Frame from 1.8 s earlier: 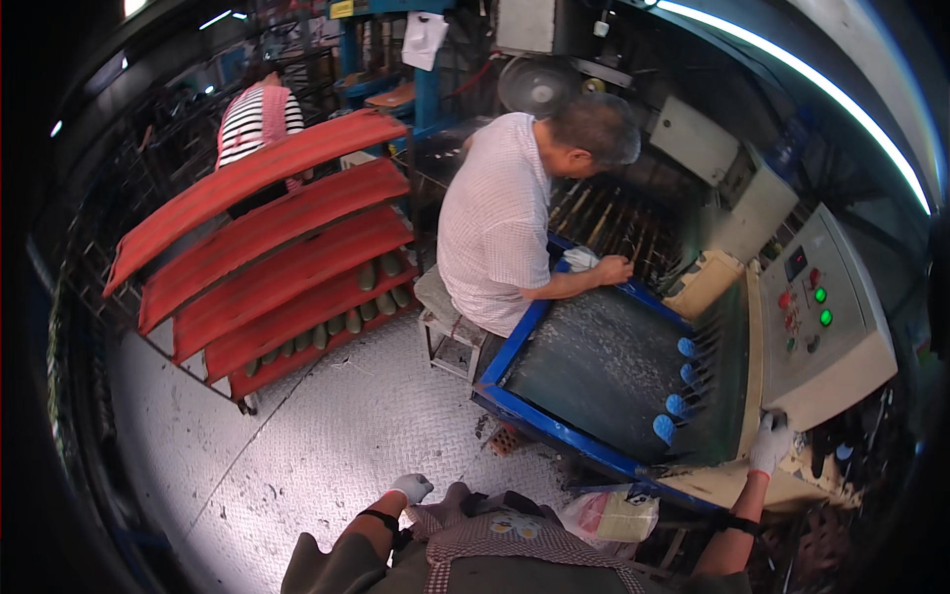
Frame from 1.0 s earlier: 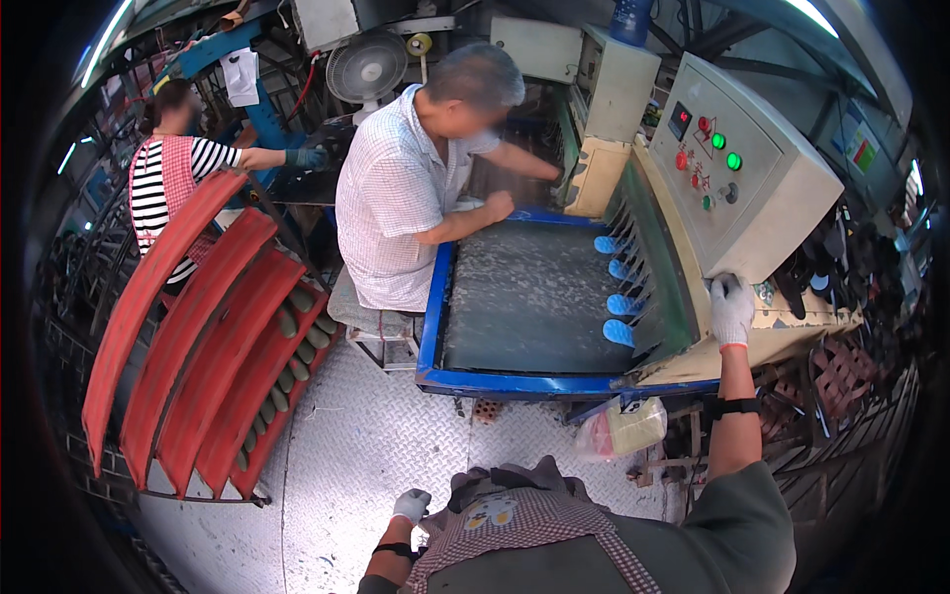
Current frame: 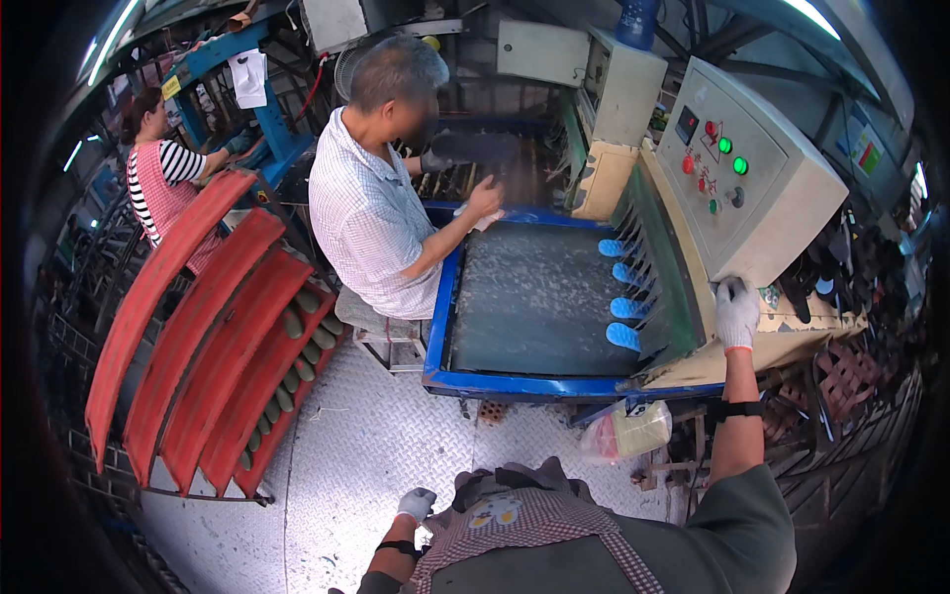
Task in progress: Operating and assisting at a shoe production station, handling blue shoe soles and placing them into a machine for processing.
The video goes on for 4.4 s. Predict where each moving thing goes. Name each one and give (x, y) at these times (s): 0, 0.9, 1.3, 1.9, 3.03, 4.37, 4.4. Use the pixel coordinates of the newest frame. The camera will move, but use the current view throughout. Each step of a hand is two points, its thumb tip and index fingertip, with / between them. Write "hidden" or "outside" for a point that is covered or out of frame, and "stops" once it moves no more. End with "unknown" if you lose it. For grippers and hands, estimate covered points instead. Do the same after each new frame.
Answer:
left hand: (434, 493)/(434, 495) (442, 488)/(439, 490) (441, 488)/(439, 491) (439, 491)/(438, 493) (444, 482)/(441, 487) (416, 482)/(416, 484) (415, 481)/(414, 483)
right hand: (727, 284)/(728, 284) (731, 286)/(732, 285) (728, 282)/(730, 281) (727, 282)/(728, 283) (729, 280)/(732, 282) (702, 289)/(707, 287) (680, 291)/(684, 288)

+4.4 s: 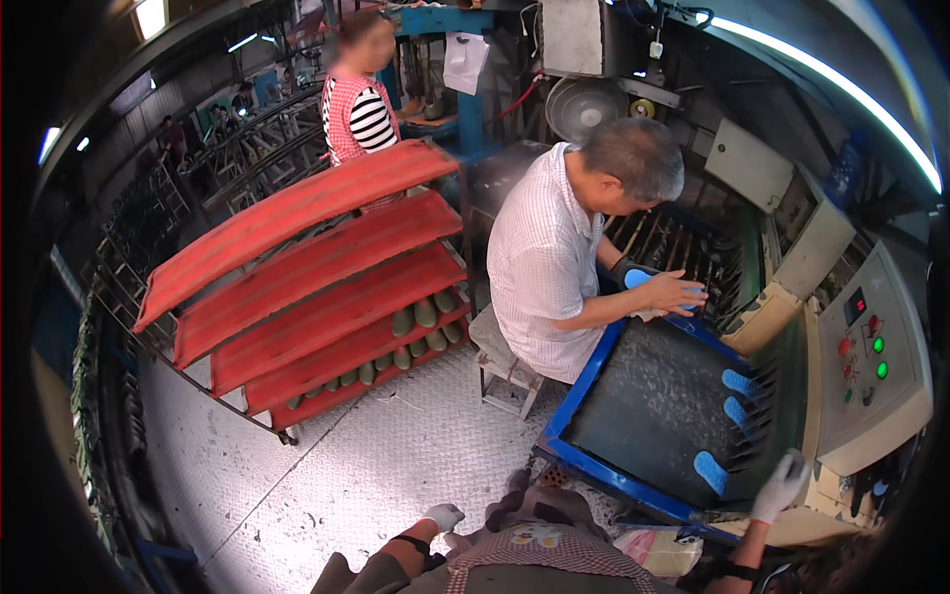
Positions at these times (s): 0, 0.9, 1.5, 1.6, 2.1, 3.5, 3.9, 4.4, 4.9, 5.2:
left hand: (465, 515)/(460, 515) (371, 453)/(369, 458) (288, 208)/(285, 199) (288, 215)/(285, 205) (290, 218)/(287, 207) (286, 210)/(282, 208) (282, 213)/(277, 220) stops
right hand: (789, 455)/(792, 453) (559, 408)/(565, 418) (566, 436)/(573, 444) (567, 440)/(573, 448) (553, 426)/(564, 441) (558, 431)/(554, 446) (563, 442)/(554, 457) (567, 435)/(559, 451) stops

